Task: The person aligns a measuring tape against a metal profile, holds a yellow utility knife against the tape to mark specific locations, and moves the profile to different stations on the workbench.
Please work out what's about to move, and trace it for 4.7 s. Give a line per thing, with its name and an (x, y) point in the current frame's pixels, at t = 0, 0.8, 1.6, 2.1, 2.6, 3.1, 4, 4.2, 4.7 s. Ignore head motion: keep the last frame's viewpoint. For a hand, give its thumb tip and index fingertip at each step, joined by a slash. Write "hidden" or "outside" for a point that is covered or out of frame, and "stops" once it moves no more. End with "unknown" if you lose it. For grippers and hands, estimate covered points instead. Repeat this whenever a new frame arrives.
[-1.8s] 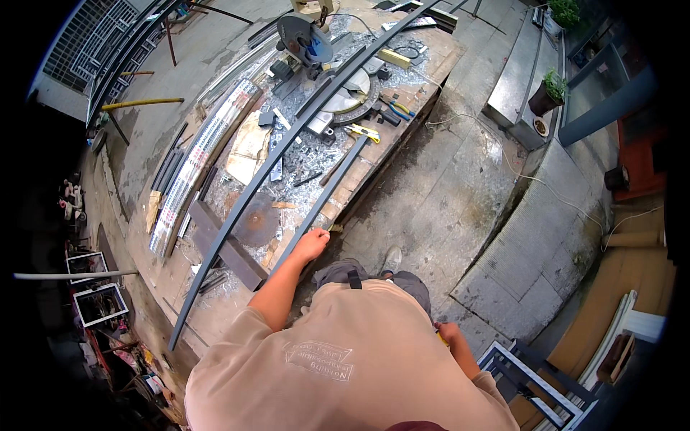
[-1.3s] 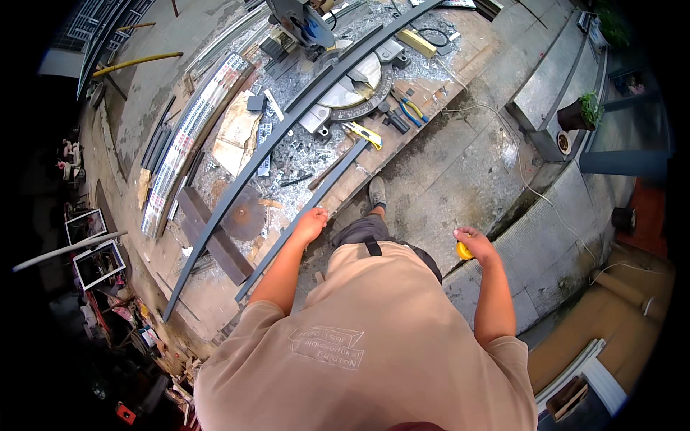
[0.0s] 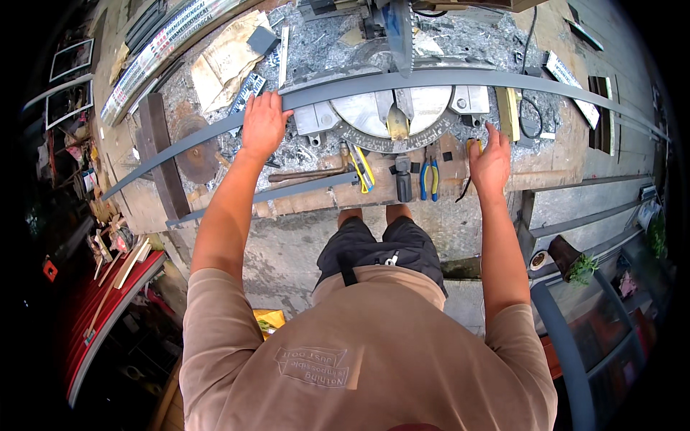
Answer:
miter saw head with cream handle: (397, 22) (397, 22) (397, 22) (397, 22) (397, 22) (407, 3) (435, 94) stops
right hand: (479, 141)/(490, 125) (506, 76)/(500, 82) (509, 77)/(503, 83) (510, 77)/(503, 82) (542, 62)/(542, 70) unknown

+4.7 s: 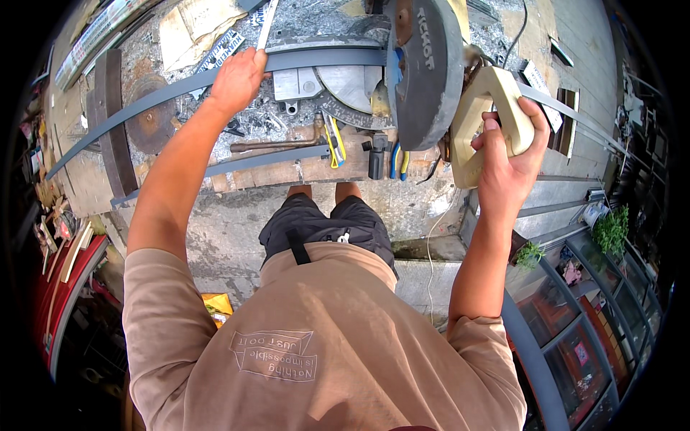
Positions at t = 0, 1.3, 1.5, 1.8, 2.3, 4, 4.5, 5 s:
long gray metal profile: (341, 57) (339, 58) (340, 59) (341, 56) (342, 56) (342, 56) (339, 56) (317, 53)
miter saw head with cream handle: (440, 79) (440, 78) (440, 78) (446, 70) (444, 68) (434, 73) (417, 71) (390, 54)
right hand: (491, 120)/(516, 103) (495, 122)/(521, 104) (491, 121)/(516, 104) (500, 112)/(524, 96) (498, 117)/(522, 99) (490, 125)/(514, 105) (480, 130)/(508, 113) (448, 142)/(475, 128)

